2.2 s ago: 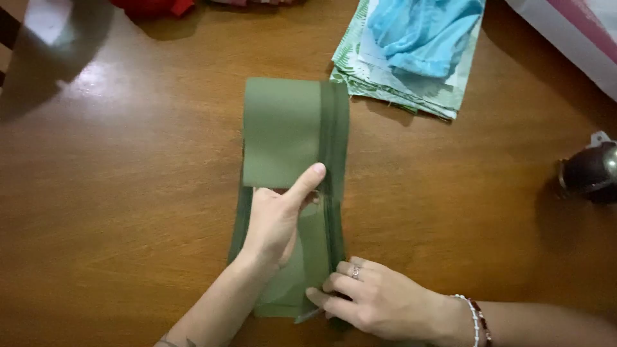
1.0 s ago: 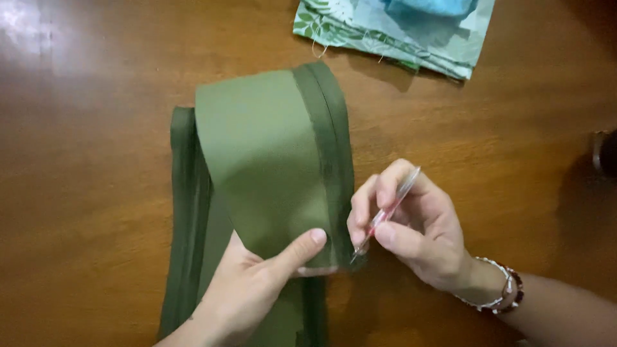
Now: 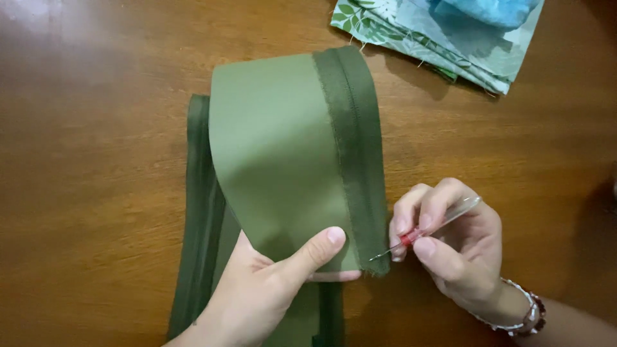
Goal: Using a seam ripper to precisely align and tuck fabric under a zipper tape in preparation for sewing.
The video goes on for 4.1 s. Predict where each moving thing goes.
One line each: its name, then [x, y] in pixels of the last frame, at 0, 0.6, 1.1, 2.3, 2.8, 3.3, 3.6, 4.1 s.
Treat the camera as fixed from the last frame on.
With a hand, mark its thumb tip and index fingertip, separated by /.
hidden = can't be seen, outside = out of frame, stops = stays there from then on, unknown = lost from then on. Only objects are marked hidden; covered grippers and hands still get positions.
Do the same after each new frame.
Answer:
green fabric strip with zipper: [284, 193] [285, 195] [287, 196] [299, 217] [333, 270] [343, 265] [350, 279] [348, 248]
red and clear seam ripper: [422, 230] [418, 235] [416, 235] [461, 317] [428, 260] [581, 322] outside [425, 220]
left hand: [337, 233]/[343, 201] [350, 253]/[353, 223] [354, 259]/[355, 219] [364, 288]/[373, 244] outside/[359, 220] [339, 232]/[317, 218] [358, 260]/[374, 255] [364, 266]/[344, 213]
right hand: [417, 239]/[426, 231] [417, 243]/[424, 233] [414, 243]/[420, 233] [388, 302]/[437, 290] [362, 312]/[415, 275] [615, 344]/[507, 329] outside [424, 231]/[421, 211]

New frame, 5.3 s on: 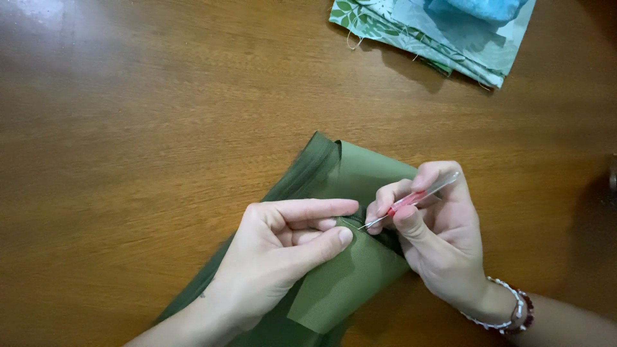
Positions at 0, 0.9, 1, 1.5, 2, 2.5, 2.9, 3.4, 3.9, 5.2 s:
red and clear seam ripper: [408, 201] [406, 198] [404, 197] [393, 201] [392, 206] [418, 205] [420, 210] [420, 213] [413, 207] [415, 208]
right hand: [403, 212]/[417, 193] [398, 209]/[410, 191] [397, 205]/[410, 190] [392, 205]/[399, 193] [386, 214]/[399, 203] [415, 207]/[435, 188] [412, 221]/[442, 200] [407, 222]/[441, 206] [402, 215]/[431, 198] [408, 215]/[432, 199]

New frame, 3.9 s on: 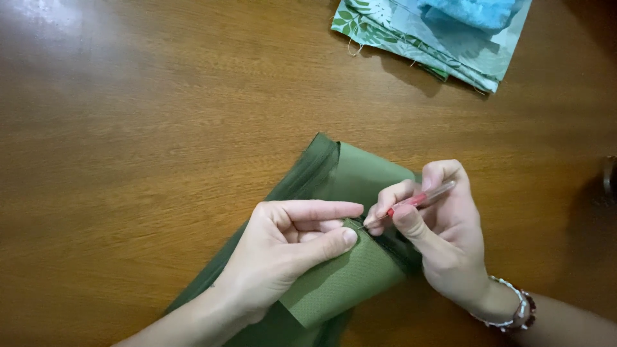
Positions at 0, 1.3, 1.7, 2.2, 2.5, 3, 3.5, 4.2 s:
right hand: [399, 211]/[426, 194] [404, 210]/[427, 196] [404, 216]/[437, 202] [401, 217]/[434, 203] [399, 219]/[432, 202] [400, 205]/[420, 192] [401, 213]/[428, 197] [397, 215]/[424, 200]

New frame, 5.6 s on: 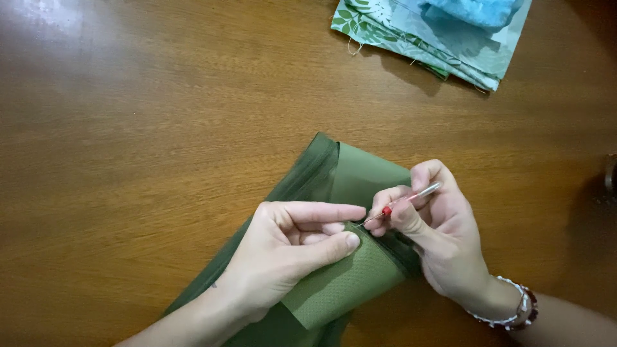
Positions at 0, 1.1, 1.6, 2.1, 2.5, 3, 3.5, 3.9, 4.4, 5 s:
red and clear seam ripper: [399, 203] [403, 202] [409, 210] [404, 204] [410, 211] [408, 214] [399, 203] [398, 204] [392, 206] [414, 214]
right hand: [397, 206]/[416, 195] [399, 207]/[419, 194] [401, 219]/[431, 204] [398, 210]/[421, 196] [401, 220]/[432, 205] [398, 221]/[431, 209] [395, 209]/[416, 198] [394, 210]/[414, 195] [395, 206]/[408, 196] [402, 222]/[435, 207]

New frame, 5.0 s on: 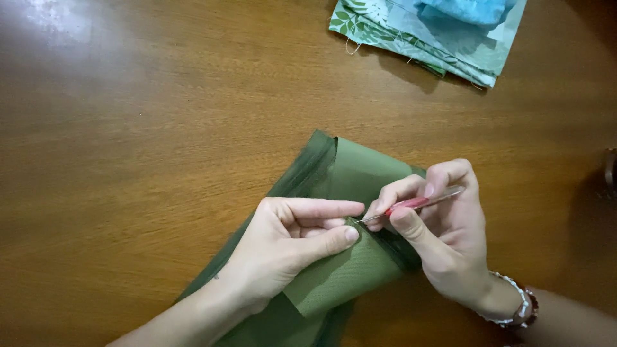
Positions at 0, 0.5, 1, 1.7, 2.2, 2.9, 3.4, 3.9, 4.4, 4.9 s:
red and clear seam ripper: [409, 205] [408, 206] [402, 201] [421, 199] [424, 207] [424, 210] [420, 208] [411, 201] [420, 206] [414, 204]
right hand: [398, 213]/[430, 198] [396, 213]/[427, 199] [392, 208]/[417, 196] [408, 201]/[431, 190] [404, 211]/[438, 197] [402, 211]/[440, 203] [399, 211]/[432, 199] [400, 203]/[421, 195] [406, 208]/[435, 199] [402, 207]/[424, 197]

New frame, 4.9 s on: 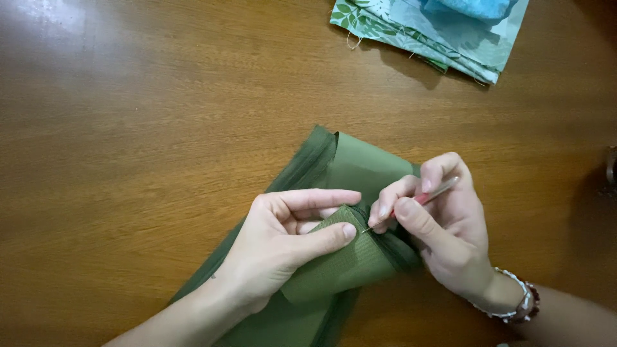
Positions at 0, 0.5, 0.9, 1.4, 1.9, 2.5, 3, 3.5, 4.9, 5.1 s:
green fabric strip with zipper: [346, 251] [345, 250] [341, 243] [338, 221] stops
red and clear seam ripper: [416, 201] [412, 203] [446, 207] [416, 203] [414, 205] [408, 203] [405, 197] [414, 201] [407, 199] [407, 196]
left hand: [351, 234]/[357, 200] [351, 232]/[359, 199] [345, 217]/[359, 200] [353, 235]/[359, 204] stops
right hand: [404, 205]/[426, 194] [404, 203]/[418, 195] [445, 202]/[486, 198] [400, 217]/[431, 188] [389, 218]/[437, 197] [386, 215]/[427, 192] [390, 210]/[418, 187] [395, 215]/[430, 191] [393, 212]/[419, 190] [392, 210]/[414, 187]

